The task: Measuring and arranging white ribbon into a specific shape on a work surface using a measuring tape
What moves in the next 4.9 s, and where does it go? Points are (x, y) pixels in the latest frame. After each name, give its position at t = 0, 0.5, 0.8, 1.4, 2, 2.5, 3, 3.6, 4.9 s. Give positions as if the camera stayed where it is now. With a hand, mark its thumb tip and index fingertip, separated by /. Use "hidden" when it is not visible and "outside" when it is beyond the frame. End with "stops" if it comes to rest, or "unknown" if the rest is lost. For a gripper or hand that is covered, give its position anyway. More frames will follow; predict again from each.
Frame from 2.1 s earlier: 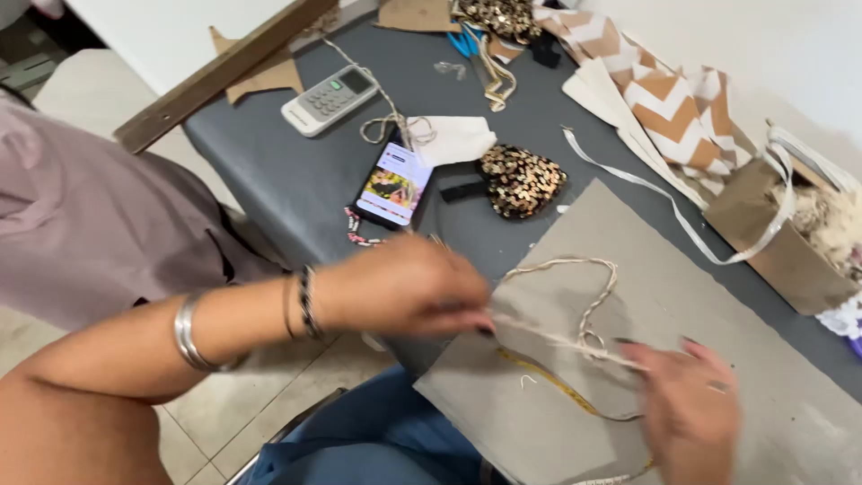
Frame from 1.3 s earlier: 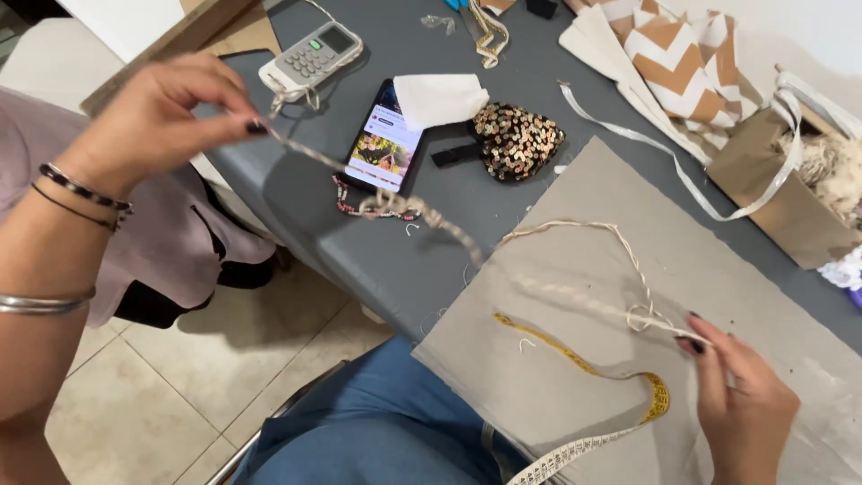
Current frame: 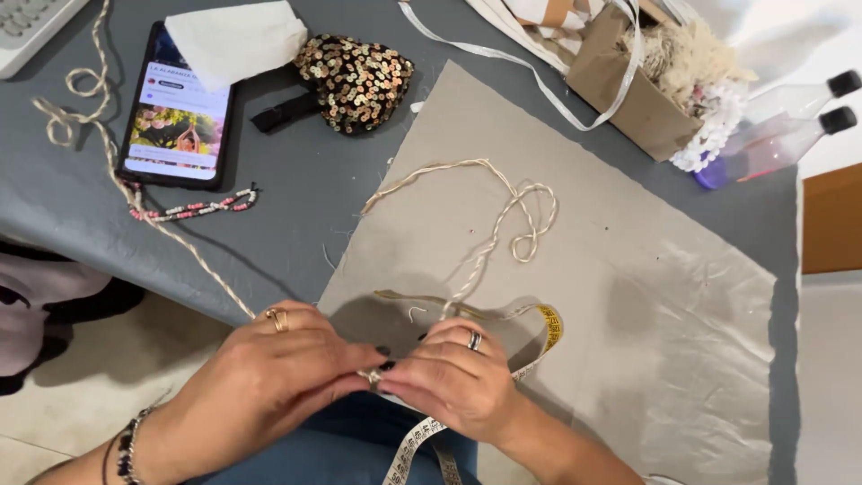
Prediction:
beige twisted twine: (374, 377) (400, 356) (392, 351) (400, 289) (443, 297) (413, 300) (368, 314) (442, 404) (497, 285)
left hand: (365, 384)/(380, 356) (396, 368)/(397, 360) (388, 370)/(377, 353) (304, 325)/(282, 331) (421, 304)/(430, 292) (364, 320)/(370, 304) (111, 372)/(160, 395) (418, 221)/(384, 230) (478, 161)/(480, 162)
right hand: (378, 385)/(389, 369) (421, 351)/(425, 348) (416, 346)/(423, 342) (496, 275)/(489, 279) (472, 288)/(469, 293) (515, 258)/(501, 265) (614, 245)/(597, 261) (569, 310)/(604, 324) (528, 209)/(526, 204)

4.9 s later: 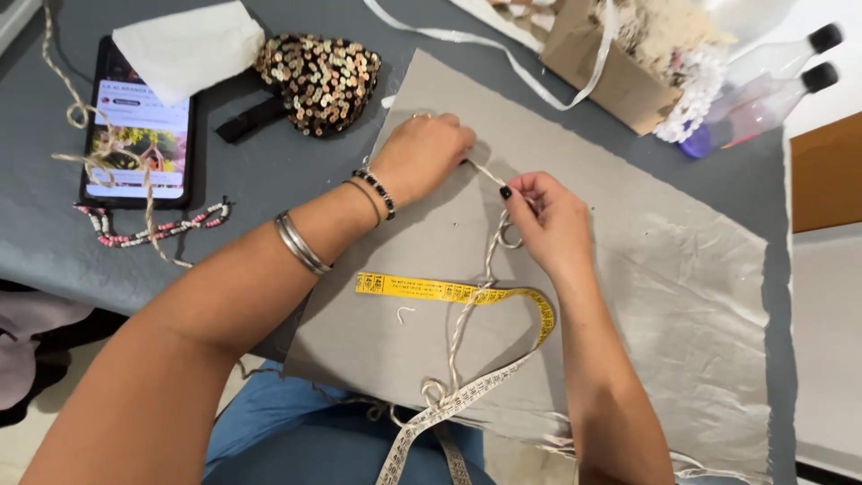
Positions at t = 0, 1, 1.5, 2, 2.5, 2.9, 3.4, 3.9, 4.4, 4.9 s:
beige twisted twine: (485, 276) (490, 249) (274, 150) (232, 179) (217, 191) (305, 232) (249, 293) (330, 285) (336, 259) (329, 270)
left hand: (457, 151)/(459, 152) (392, 299)/(420, 287) (92, 137)/(108, 164) (67, 162)/(79, 213) outside/(28, 161) (158, 223)/(168, 285) (63, 292)/(90, 300) (254, 321)/(250, 310) (225, 287)/(241, 276) (246, 307)/(271, 281)
right hand: (511, 196)/(508, 192) (677, 170)/(681, 168) (671, 177)/(669, 170) (602, 199)/(652, 148) (555, 338)/(548, 333) (715, 202)/(691, 157) (505, 296)/(493, 298) (658, 187)/(658, 182) (627, 187)/(650, 159) (602, 188)/(631, 156)

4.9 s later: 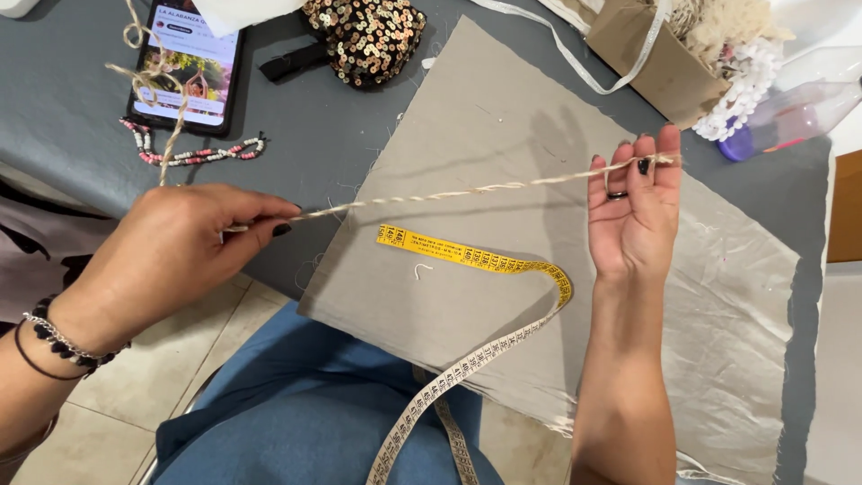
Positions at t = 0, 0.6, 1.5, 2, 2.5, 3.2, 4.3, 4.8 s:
beige twisted twine: (350, 206) (340, 192) (347, 166) (634, 118) (462, 100) (490, 94) (504, 35) (502, 36)
left hand: (266, 231)/(292, 210) (253, 225)/(280, 215) (208, 190)/(218, 192) unknown
right hand: (632, 162)/(667, 133) (540, 91)/(555, 78) (689, 88)/(718, 61) (641, 304)/(652, 265) (497, 131)/(506, 112) (536, 88)/(531, 83) (424, 128)/(425, 118) (427, 117)/(431, 108)

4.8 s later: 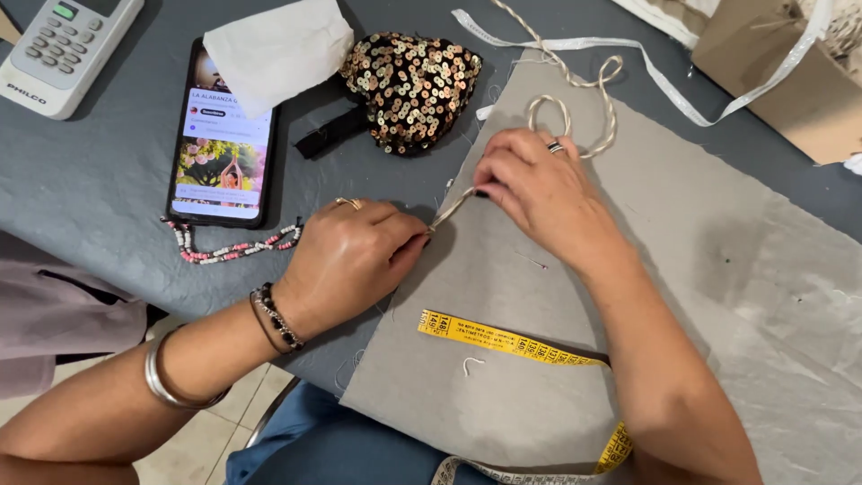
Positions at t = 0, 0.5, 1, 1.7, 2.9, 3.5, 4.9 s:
beige twisted twine: (579, 101) (581, 102) (567, 127) (587, 97) (590, 106) (586, 103) (579, 92)
left hand: (417, 238)/(417, 234) (413, 237)/(413, 226) (423, 231)/(433, 226) (420, 231)/(432, 226) (419, 236)/(435, 228) (415, 234)/(433, 225) (415, 243)/(415, 242)
right hand: (482, 193)/(487, 183) (489, 186)/(491, 174) (580, 148)/(570, 139) (670, 108)/(677, 69) (574, 156)/(575, 161) (582, 149)/(577, 156) (571, 167)/(573, 158)

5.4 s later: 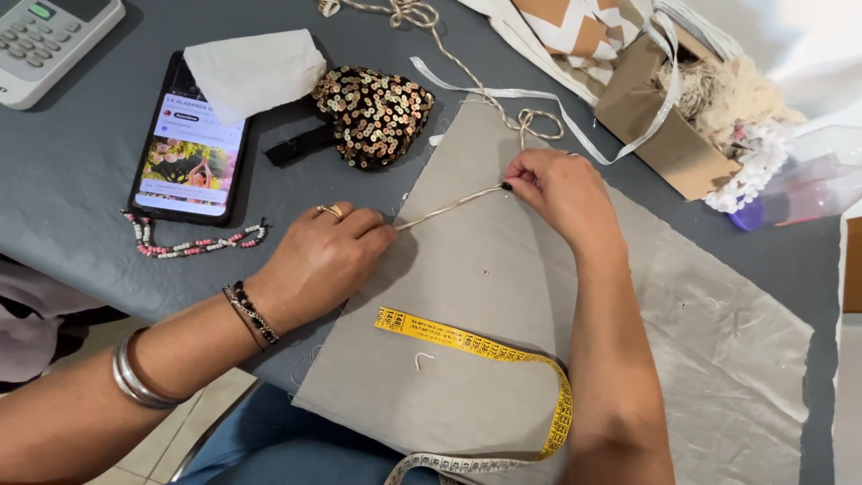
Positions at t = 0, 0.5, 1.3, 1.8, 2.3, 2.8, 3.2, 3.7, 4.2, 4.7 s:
right hand: (514, 188)/(515, 184) (512, 187)/(514, 182) (515, 189)/(516, 185) (514, 188)/(515, 184) (513, 188)/(514, 184) (514, 188)/(515, 183) (513, 189)/(515, 184) (514, 189)/(515, 184) (513, 188)/(515, 184) (499, 194)/(481, 178)

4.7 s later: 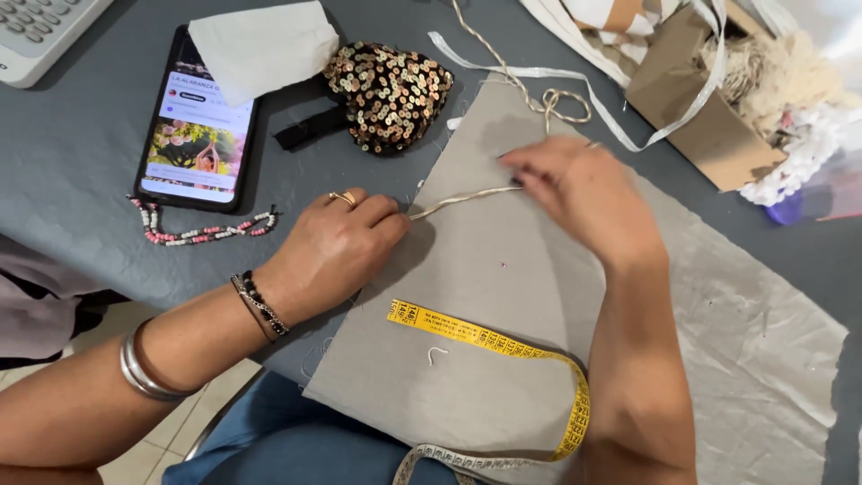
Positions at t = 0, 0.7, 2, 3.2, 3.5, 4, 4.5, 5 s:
beige twisted twine: (548, 106) (531, 111) (529, 111) (328, 3) outside stops
white ribbon: (609, 121) (609, 121) (609, 121) (609, 121) (609, 121) (612, 129) (583, 231) (613, 174)
left hand: (392, 231)/(392, 230) (394, 228)/(390, 232) (389, 231)/(387, 232) (331, 51)/outside (445, 72)/(453, 76) (547, 65)/(540, 62) (463, 336)/(461, 339) (419, 248)/(431, 239)
right hand: (519, 183)/(500, 165) (526, 218)/(478, 193) (510, 187)/(510, 182) outside (740, 321)/(801, 316) (652, 301)/(669, 289) (574, 325)/(591, 292) (466, 245)/(475, 232)

